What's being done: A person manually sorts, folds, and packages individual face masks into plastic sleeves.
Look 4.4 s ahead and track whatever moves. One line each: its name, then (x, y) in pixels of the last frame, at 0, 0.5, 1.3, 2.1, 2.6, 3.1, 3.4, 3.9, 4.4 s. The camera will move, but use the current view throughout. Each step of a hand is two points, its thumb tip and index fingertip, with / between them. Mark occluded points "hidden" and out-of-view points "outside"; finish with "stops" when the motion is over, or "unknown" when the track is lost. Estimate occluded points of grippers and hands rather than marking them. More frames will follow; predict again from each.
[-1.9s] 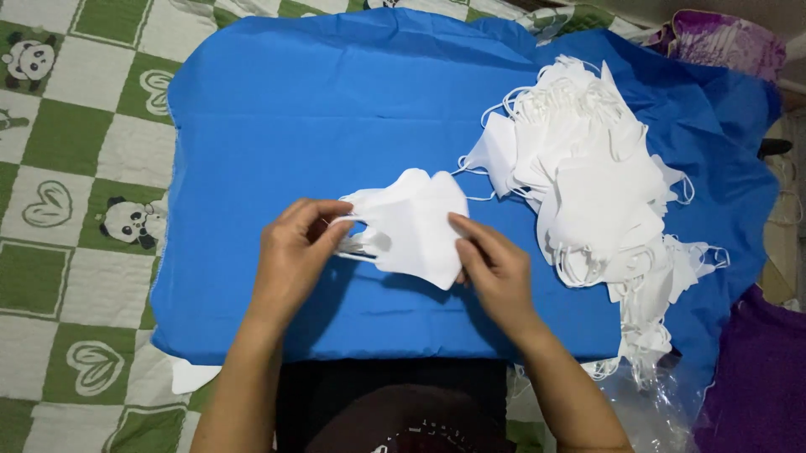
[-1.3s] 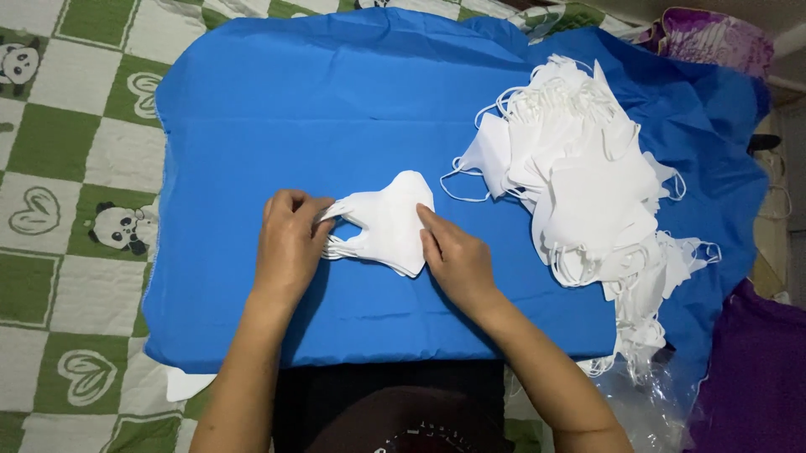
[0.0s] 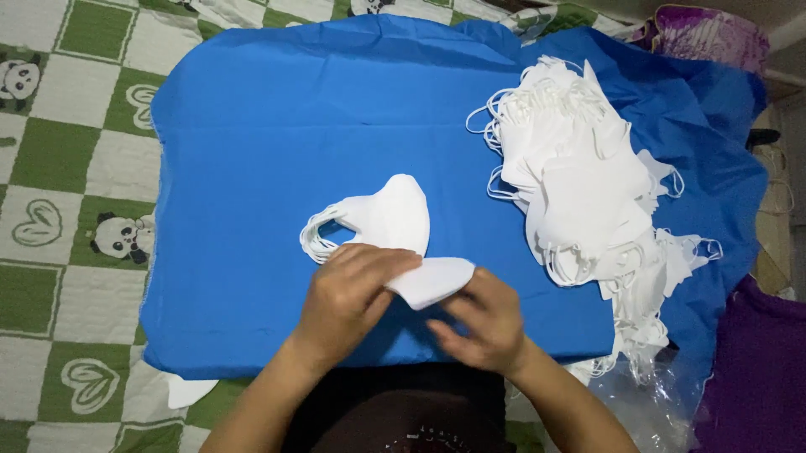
white face mask: (428, 281) (438, 271) (384, 221) (385, 221) (385, 221) (385, 221) (385, 221) (385, 221) hidden
white face mask: (588, 204) (588, 204) (588, 204) (588, 204) (566, 203) (576, 223) (534, 296) (404, 239) (380, 223)
left hand: (401, 276)/(418, 261) (329, 293)/(333, 204) (324, 227)/(319, 202) (327, 227)/(302, 193) (328, 235)/(309, 198) (331, 245)/(313, 205) (439, 358)/(436, 229) (335, 237)/(332, 215) (327, 227)/(320, 201)
right hand: (425, 323)/(429, 301) (457, 271)/(457, 269) (413, 217)/(430, 171) (585, 206)/(607, 180) (569, 208)/(589, 167) (606, 218)/(611, 210) (605, 280)/(612, 270) (453, 225)/(458, 218) (418, 215)/(417, 192)

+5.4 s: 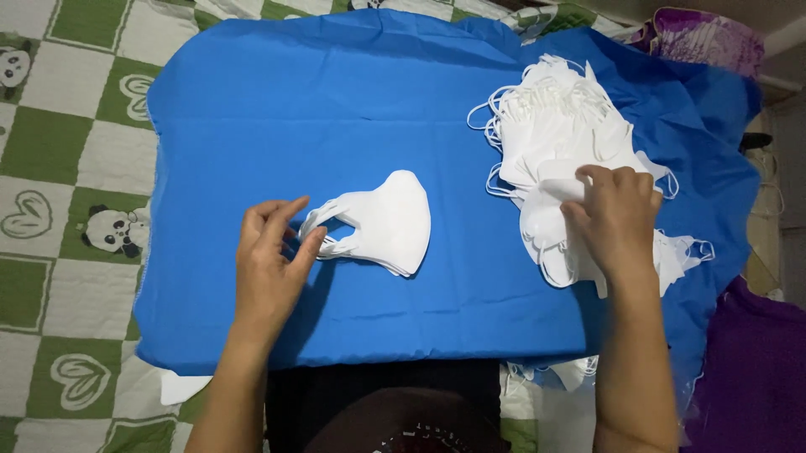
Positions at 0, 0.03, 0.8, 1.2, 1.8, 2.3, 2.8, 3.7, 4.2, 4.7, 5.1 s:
white face mask: (558, 209) (557, 212) (442, 240) (380, 218) (383, 213) (383, 213) (383, 213) hidden hidden hidden hidden
white face mask: hidden hidden (555, 188) (555, 188) (555, 188) (549, 191) (479, 238) (384, 222) stops
white face mask: hidden hidden hidden hidden hidden hidden (600, 166) (600, 166) (600, 166) (599, 170) (623, 210)
left hand: (323, 234)/(307, 202) (324, 234)/(307, 202) (372, 256)/(373, 235) (326, 221)/(325, 203) (332, 221)/(309, 195) (343, 229)/(324, 194) (417, 277)/(417, 216) (326, 222)/(326, 203) (327, 212)/(311, 189) (322, 211)/(309, 191) (330, 216)/(313, 189)
right hand: (568, 209)/(580, 175) (572, 209)/(583, 179) (472, 235)/(492, 183) (412, 217)/(411, 190) (470, 211)/(473, 187) (560, 201)/(590, 180) (522, 247)/(549, 206) (416, 232)/(417, 201) (557, 192)/(569, 171) (584, 190)/(596, 177) (644, 229)/(638, 212)

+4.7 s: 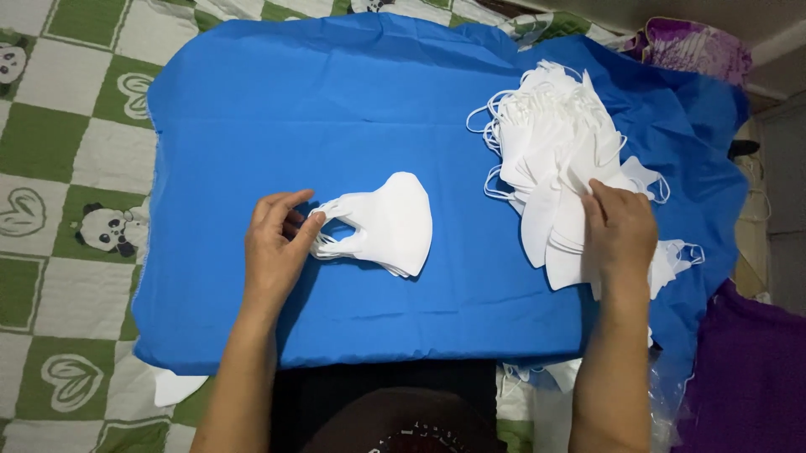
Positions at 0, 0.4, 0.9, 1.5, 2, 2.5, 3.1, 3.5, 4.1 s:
white face mask: (597, 176) (623, 216) (469, 263) (385, 224) (377, 221) (377, 221) (377, 221) hidden hidden
white face mask: hidden hidden (566, 180) (566, 180) (566, 180) (570, 184) (436, 277) (394, 232) (385, 225)
left hand: (323, 213)/(310, 193) (331, 218)/(315, 191) (421, 287)/(427, 268) (320, 220)/(317, 198) (325, 223)/(310, 199) (331, 234)/(326, 206) (387, 290)/(394, 246) (328, 236)/(326, 213) (326, 233)/(320, 211)
right hand: (582, 196)/(593, 182) (642, 235)/(636, 218) (520, 287)/(517, 289) (427, 238)/(417, 237) (475, 238)/(460, 219) (555, 220)/(553, 207) (482, 306)/(464, 303) (432, 259)/(417, 246) (428, 251)/(399, 238)

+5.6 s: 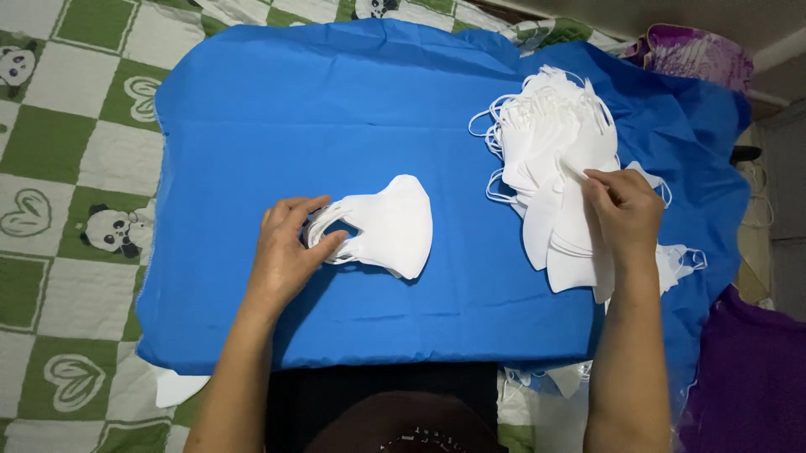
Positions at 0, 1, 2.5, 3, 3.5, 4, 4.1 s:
white face mask: (592, 161) (448, 254) (389, 229) (389, 229) (389, 229) hidden hidden
white face mask: hidden (593, 165) (589, 163) (602, 176) (413, 251) (394, 223) (392, 224)
left hand: (343, 239)/(326, 202) (387, 282)/(387, 265) (333, 230)/(310, 200) (339, 238)/(318, 202) (361, 281)/(371, 247) (332, 234)/(329, 209) (332, 232)/(328, 209)
right hand: (592, 177)/(590, 169) (497, 279)/(496, 282) (565, 188)/(585, 172) (632, 198)/(638, 176) (471, 282)/(466, 285) (434, 253)/(426, 253) (431, 252)/(422, 251)

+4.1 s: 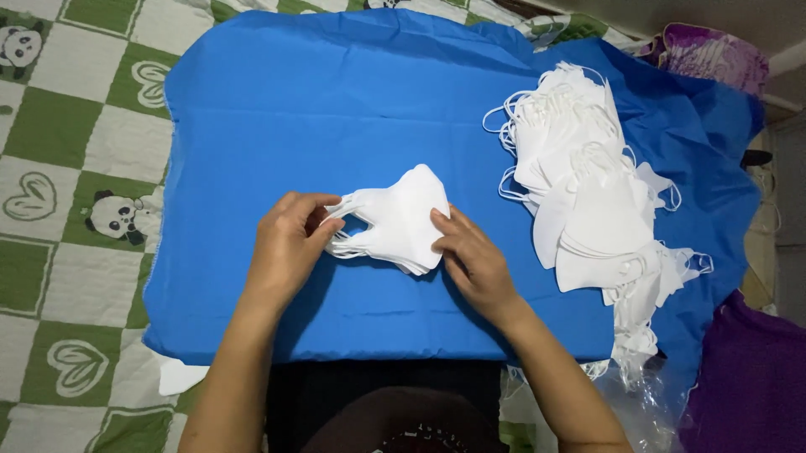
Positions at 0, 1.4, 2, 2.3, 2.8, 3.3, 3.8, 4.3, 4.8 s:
stack of white face masks: (394, 234) (394, 234) (394, 234) (394, 234) (394, 234) (403, 225) (406, 240) (408, 250) (408, 249)
white face mask: (604, 211) (687, 239) (429, 233) (405, 219) (402, 215) hidden hidden hidden hidden
left hand: (341, 225)/(337, 202) (324, 209)/(314, 186) (355, 247)/(358, 222) (347, 217)/(342, 195) (381, 210)/(344, 170) (398, 227)/(388, 198) (417, 270)/(396, 201) (415, 260)/(400, 223) (417, 255)/(408, 208)
right hand: (440, 247)/(432, 247) (712, 255)/(713, 252) (462, 265)/(450, 255) (440, 244)/(427, 233) (438, 245)/(445, 203) (412, 262)/(460, 197) (416, 279)/(467, 206) (412, 296)/(454, 210) (401, 286)/(438, 209)

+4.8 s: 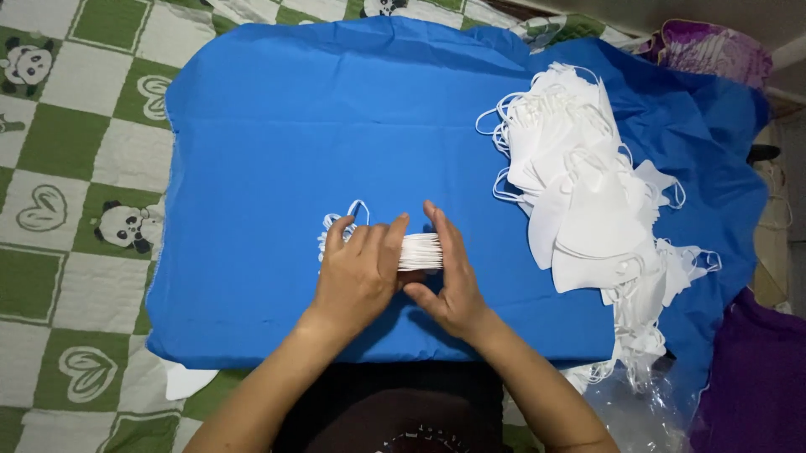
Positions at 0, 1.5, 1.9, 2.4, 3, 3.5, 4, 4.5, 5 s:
stack of white face masks: (405, 252) (450, 259) (433, 249) (448, 259) (445, 238) (470, 234) (482, 232) stops
clear plastic sleeve: hidden hidden hidden hidden hidden hidden outside (621, 452) (782, 268)
left hand: (416, 257)/(406, 211) (381, 275)/(423, 212) (370, 239)/(397, 200) (432, 265)/(419, 228) (417, 243)/(403, 224) (412, 245)/(398, 220) (405, 247)/(391, 215) (400, 250)/(394, 223) (406, 256)/(380, 183)
right hand: (401, 289)/(436, 211) (466, 250)/(481, 208) (453, 244)/(468, 224) (465, 253)/(483, 229) (455, 229)/(474, 196) (483, 255)/(507, 219) (592, 431)/(632, 452) outside (750, 342)/outside

